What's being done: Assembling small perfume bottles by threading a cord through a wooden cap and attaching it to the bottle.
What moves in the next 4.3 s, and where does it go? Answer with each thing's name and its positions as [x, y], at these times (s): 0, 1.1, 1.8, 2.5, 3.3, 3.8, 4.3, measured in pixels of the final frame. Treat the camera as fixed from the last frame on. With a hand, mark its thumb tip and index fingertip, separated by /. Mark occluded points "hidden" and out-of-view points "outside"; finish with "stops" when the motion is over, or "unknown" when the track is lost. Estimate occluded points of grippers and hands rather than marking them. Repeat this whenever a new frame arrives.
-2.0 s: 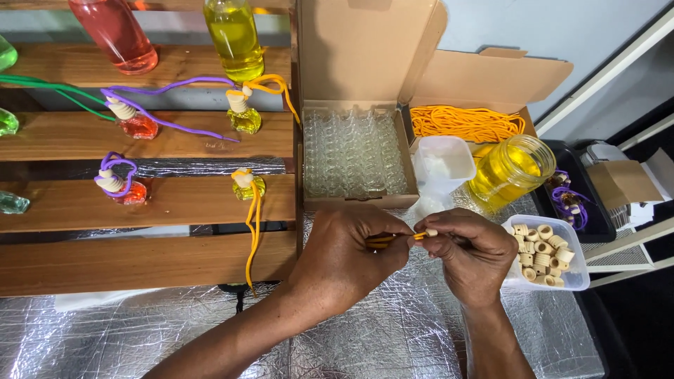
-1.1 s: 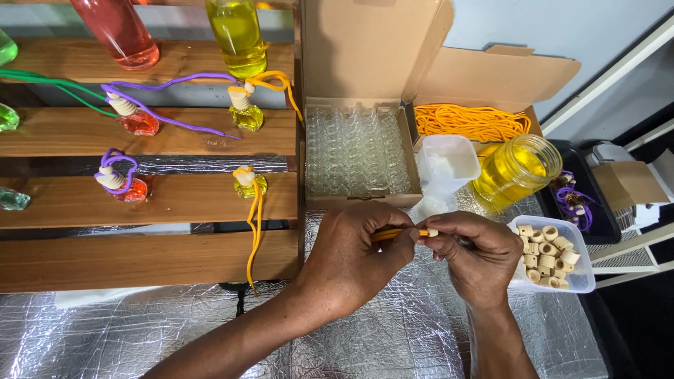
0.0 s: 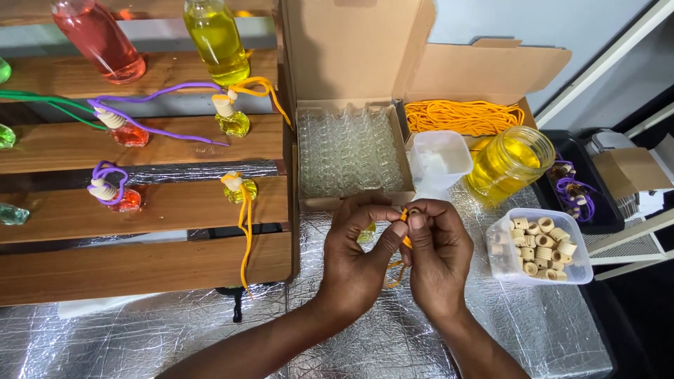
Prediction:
orange cord: [405, 238] [403, 222] [401, 255] [399, 253] [417, 224] [414, 259] [438, 198]
wooden bottle cap: [393, 280] [409, 263] [404, 260] [404, 260] [400, 268] [397, 274] hidden
left hand: [402, 225]/[401, 218] [405, 219]/[401, 211] [400, 209]/[401, 198] [397, 211]/[399, 205] [396, 208]/[395, 199] [402, 226]/[399, 214] [419, 253]/[426, 225]
right hand: [416, 216]/[408, 214] [414, 211]/[410, 213] [406, 210]/[403, 215] [402, 208]/[400, 215] [395, 216]/[395, 213] [430, 198]/[421, 205] [434, 204]/[425, 204]

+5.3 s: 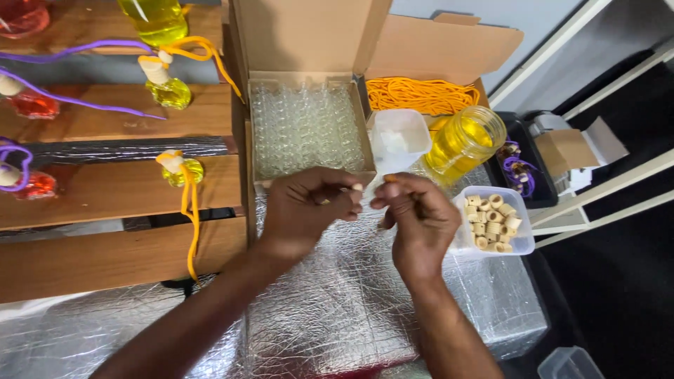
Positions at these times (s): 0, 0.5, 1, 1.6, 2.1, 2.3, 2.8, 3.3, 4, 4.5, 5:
orange cord: [391, 180] [368, 200] [375, 204] [373, 205] [377, 207] [370, 249] [370, 254] [369, 253] [353, 199] [345, 190] [327, 175]
wooden bottle cap: hidden [363, 255] [365, 255] hidden hidden hidden hidden hidden [366, 249] [365, 240] [352, 234]
small wooden bead: [357, 187] [347, 185] [349, 188] [351, 194] [354, 192] [353, 191] [354, 192] [356, 195] [355, 201] [354, 205] hidden
left hand: [356, 197]/[355, 180] [351, 192]/[350, 176] [352, 196]/[350, 181] [355, 201]/[352, 185] [350, 195]/[358, 183] [350, 193]/[356, 184] [352, 193]/[357, 186] [351, 191]/[360, 187] [340, 186]/[350, 187] [318, 163]/[324, 169] [285, 137]/[294, 140]
right hand: [393, 183]/[392, 179] [362, 194]/[356, 190] [362, 192]/[355, 188] [361, 192]/[351, 197] [364, 191]/[354, 200] [364, 189]/[353, 197] [357, 198]/[354, 194] [358, 203]/[365, 189] [352, 201]/[352, 192] [353, 203]/[349, 200] [350, 207]/[346, 203]

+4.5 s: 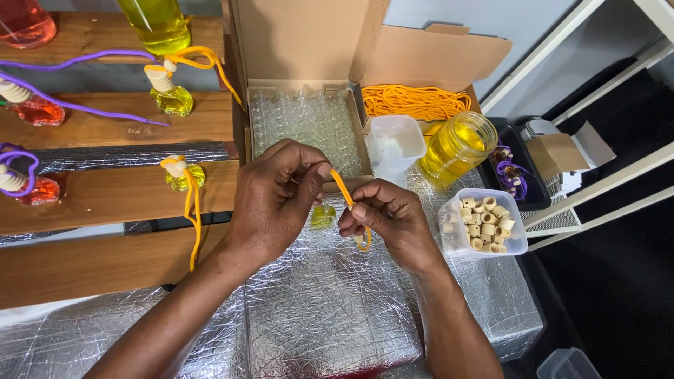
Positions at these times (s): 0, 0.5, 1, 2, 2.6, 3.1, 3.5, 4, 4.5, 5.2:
orange cord: [344, 193] [327, 178] [317, 174] [306, 172] [362, 181] [375, 187] [366, 199] stops
small wooden bead: [353, 207] hidden hidden hidden [368, 201] [368, 200] [369, 194] [377, 187] [383, 182] [392, 175]
left hand: [319, 166]/[325, 171] [287, 140]/[296, 143] [272, 126]/[277, 134] [278, 132]/[289, 119] [358, 217]/[322, 184] [366, 220]/[371, 208] [349, 226]/[358, 228] [336, 237]/[345, 246] [322, 243]/[326, 254] [319, 238]/[328, 241]
right hand: [352, 206]/[348, 203] [349, 210]/[345, 206] [344, 214]/[343, 208] [340, 219]/[338, 213] [372, 206]/[361, 197] [373, 199]/[363, 194] [375, 195]/[366, 192] [382, 188]/[375, 185] [388, 182]/[381, 178] [397, 177]/[392, 173]

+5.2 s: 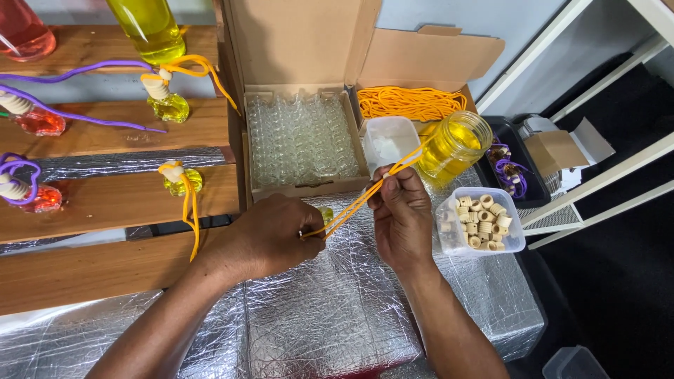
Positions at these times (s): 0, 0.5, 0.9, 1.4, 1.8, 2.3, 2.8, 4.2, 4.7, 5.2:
orange cord: [361, 200] [329, 201] [278, 198] [271, 194] [303, 270] [321, 270] [295, 257] stops
wooden bottle cap: hidden [330, 256] hidden hidden hidden [361, 240] [350, 234] stops
left hand: [314, 239]/[323, 243] [342, 205]/[355, 202] [282, 150]/[286, 164] [263, 148]/[270, 167] [311, 200]/[315, 202] [322, 227]/[320, 204] [323, 220]/[323, 207] [322, 231]/[324, 216] stops
right hand: [390, 177]/[385, 173] [327, 230]/[330, 221] [308, 240]/[306, 235] [324, 246]/[317, 236] [353, 251]/[346, 247] [351, 248]/[349, 248] [401, 139]/[392, 137] [399, 187]/[396, 187] [396, 185]/[394, 182] [359, 207]/[354, 203]

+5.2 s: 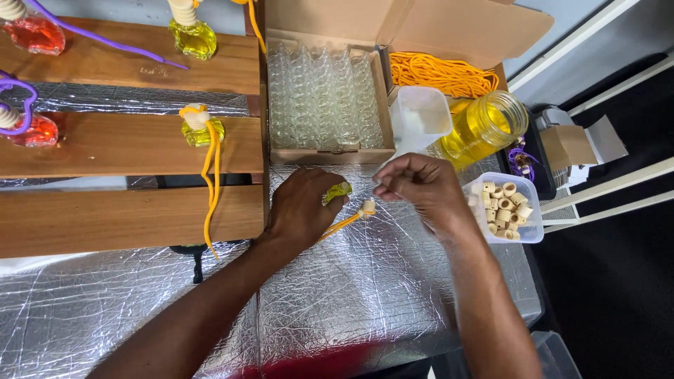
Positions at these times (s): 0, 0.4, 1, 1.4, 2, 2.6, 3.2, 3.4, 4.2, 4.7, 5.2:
orange cord: [339, 226] [339, 226] [339, 226] [339, 226] [339, 226] [339, 226] [332, 237] [344, 234] [393, 186] [389, 193] [362, 222]
wooden bottle cap: [368, 208] [368, 208] [368, 208] [368, 208] [368, 208] [368, 208] [377, 197] [390, 188] [374, 179] [362, 183] [360, 179]
small yellow perfume bottle: [336, 193] [337, 191] [345, 185] [349, 200] [347, 195] [344, 186] [341, 190] [341, 182] [348, 188] [342, 188] [341, 188]
small clear plastic stopper: [376, 180] [364, 177] [350, 178] [352, 182] [355, 191] [348, 175] [351, 185] [348, 171] [362, 181] hidden hidden
left hand: [340, 200]/[343, 185] [339, 197]/[343, 186] [355, 191]/[352, 172] [357, 207]/[362, 193] [351, 204]/[355, 188] [349, 195]/[353, 174] [342, 199]/[352, 184] [347, 189]/[350, 163] [356, 197]/[361, 171] [356, 201]/[366, 171] [352, 197]/[355, 189]
right hand: [385, 181]/[381, 176] [369, 179]/[369, 171] [387, 192]/[375, 175] [363, 200]/[357, 190] [353, 206]/[351, 176] [393, 189]/[390, 169] [376, 210]/[373, 189] [392, 199]/[386, 174] [381, 187]/[373, 165] [372, 190]/[349, 173] [359, 189]/[366, 178]

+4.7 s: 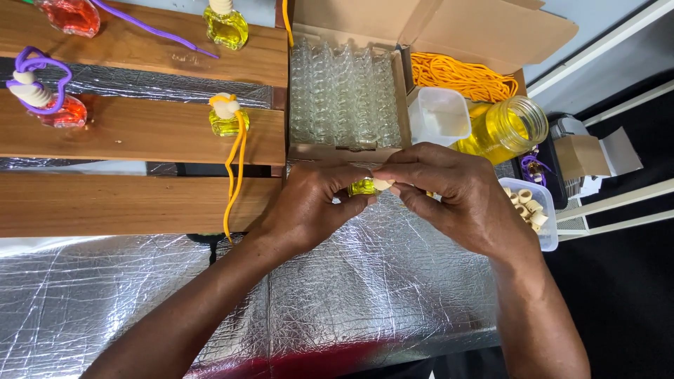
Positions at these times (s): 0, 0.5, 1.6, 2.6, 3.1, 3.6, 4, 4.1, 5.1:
orange cord: [430, 194] [398, 221] [354, 203] [354, 192] [360, 199] [348, 191] [354, 195] [354, 194] [351, 190]
wooden bottle cap: [383, 183] [380, 179] [379, 177] [375, 172] [380, 172] [373, 172] stops
left hand: [374, 200]/[387, 171] [371, 196]/[374, 188] [379, 192]/[386, 167] [378, 190]/[377, 173] [378, 191]/[370, 182] [375, 191]/[381, 161] [375, 189]/[381, 167] [373, 188]/[380, 165] [377, 188]/[376, 161]
right hand: [394, 190]/[373, 172] [380, 189]/[388, 178] [370, 186]/[402, 185] [375, 166]/[386, 160] [381, 193]/[360, 145] [383, 163]/[367, 148] [373, 169]/[401, 177] [369, 174]/[399, 177] [376, 185]/[377, 160]

